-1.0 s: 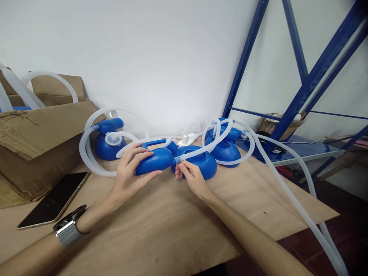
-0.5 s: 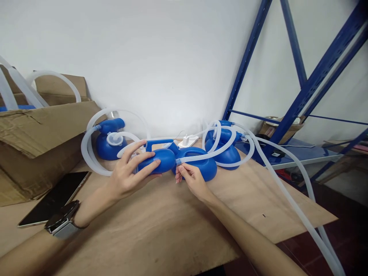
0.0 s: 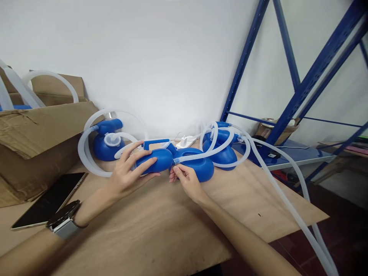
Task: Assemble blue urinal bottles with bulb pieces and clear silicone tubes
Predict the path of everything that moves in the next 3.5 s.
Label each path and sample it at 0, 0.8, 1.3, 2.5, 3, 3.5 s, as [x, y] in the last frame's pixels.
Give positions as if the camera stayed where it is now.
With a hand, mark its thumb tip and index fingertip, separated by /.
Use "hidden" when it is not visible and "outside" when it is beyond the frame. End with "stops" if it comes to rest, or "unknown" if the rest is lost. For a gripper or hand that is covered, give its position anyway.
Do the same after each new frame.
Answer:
blue bulb piece with handle: [155, 160] [154, 161] [154, 162] [152, 160] [167, 160] hidden
blue urinal bottle: [196, 164] [196, 164] [196, 164] [196, 164] [188, 167] [185, 169]
clear silicone tube: [219, 149] [215, 143] [213, 143] [212, 141] [204, 108] hidden
left hand: [157, 170]/[158, 161] [157, 169]/[156, 157] [157, 169]/[156, 157] [157, 165]/[149, 151] [162, 152]/[163, 154] unknown
right hand: [173, 166]/[170, 175] [177, 162]/[173, 172] [177, 163]/[171, 171] [180, 162]/[176, 158] [195, 154]/[195, 151] [194, 160]/[190, 152]

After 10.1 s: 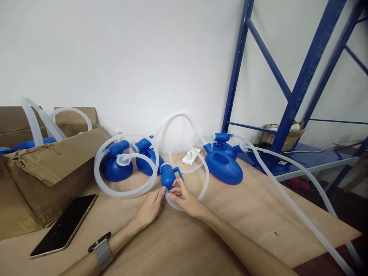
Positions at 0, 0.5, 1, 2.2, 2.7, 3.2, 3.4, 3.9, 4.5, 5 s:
blue bulb piece with handle: [168, 176] [177, 172] hidden [168, 165] [169, 169] [171, 183] [170, 182] [167, 179] [164, 188] [157, 174]
clear silicone tube: [206, 180] [210, 180] [211, 178] [211, 168] [210, 167] [207, 170] [209, 172] [212, 171] [201, 170] [218, 164]
small translucent bulb cap: [166, 166] [175, 158] hidden [157, 153] [157, 160] [160, 171] [159, 171] [156, 168] [147, 173] [138, 160]
left hand: [167, 186]/[166, 201] [173, 186]/[167, 201] [176, 195]/[174, 205] [173, 165]/[163, 159] [168, 171]/[162, 154] [173, 171]/[167, 172] [169, 168]/[164, 173] [166, 166]/[162, 170] [160, 173]/[160, 171] [159, 154]/[154, 165]
right hand: [167, 195]/[171, 186] [179, 180]/[183, 164] unknown

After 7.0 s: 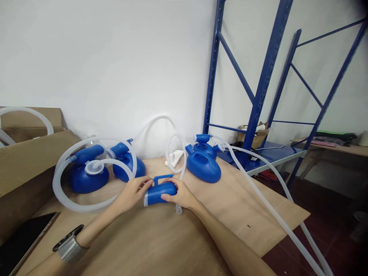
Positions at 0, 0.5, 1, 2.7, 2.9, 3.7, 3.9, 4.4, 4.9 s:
blue bulb piece with handle: [161, 192] [157, 193] [156, 188] [172, 180] [165, 182] [135, 178] stops
blue urinal bottle: [204, 166] [204, 166] [204, 166] [204, 166] [204, 166] [201, 166] [191, 174] [165, 189] [165, 188]
clear silicone tube: [185, 159] [185, 159] [185, 159] [185, 159] [185, 159] [185, 159] [164, 174] [155, 140] [156, 146]
small translucent bulb cap: [145, 198] [143, 197] hidden [148, 188] [146, 187] hidden hidden hidden [131, 189]
left hand: [155, 180]/[155, 187] [150, 176]/[149, 184] [147, 178]/[151, 182] [151, 191]/[150, 188] [149, 193]/[149, 190] [147, 192]/[144, 173] [151, 195]/[155, 179] [144, 188]/[149, 178] [158, 213]/[167, 190]
right hand: [161, 197]/[162, 182] [158, 198]/[160, 184] [155, 196]/[160, 181] [172, 184]/[174, 171] [169, 184]/[168, 173] [205, 159]/[210, 154] [194, 168]/[197, 166] [173, 162]/[171, 155] [166, 160]/[167, 160]

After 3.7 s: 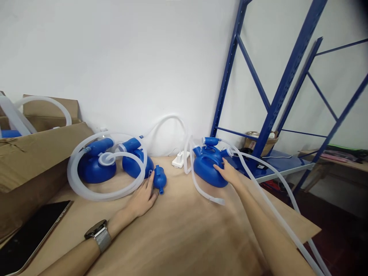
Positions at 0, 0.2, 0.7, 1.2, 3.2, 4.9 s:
blue urinal bottle: [210, 169] [201, 177] [176, 189] [176, 188] [160, 218] [159, 209]
clear silicone tube: [193, 176] [186, 176] [185, 143] [181, 146] [196, 145] [207, 165]
left hand: [156, 190]/[153, 171] [160, 193]/[164, 178] [153, 185]/[157, 176] [167, 212]/[178, 190] [166, 196]/[175, 181] unknown
right hand: [214, 163]/[219, 158] [204, 171]/[206, 169] [183, 163]/[181, 155] [176, 160]/[176, 160] [194, 142]/[190, 155] [188, 167]/[183, 170]

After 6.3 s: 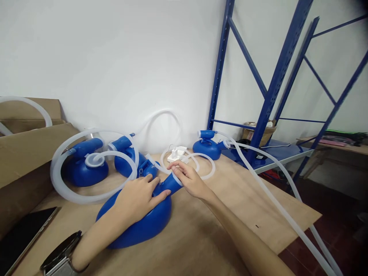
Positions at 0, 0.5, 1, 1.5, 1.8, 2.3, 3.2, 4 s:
left hand: [167, 190]/[158, 185] [171, 186]/[156, 187] [179, 187]/[167, 186] [179, 186]/[167, 185] [178, 187]/[168, 183] [179, 187]/[168, 185] [173, 193]/[167, 183] [181, 189]/[166, 189]
right hand: [171, 166]/[167, 170] [171, 170]/[169, 174] [173, 175]/[170, 171] [171, 171]/[169, 175] [171, 171]/[171, 176] [170, 175]/[169, 177] [170, 175]/[168, 175] [172, 176]/[172, 177]

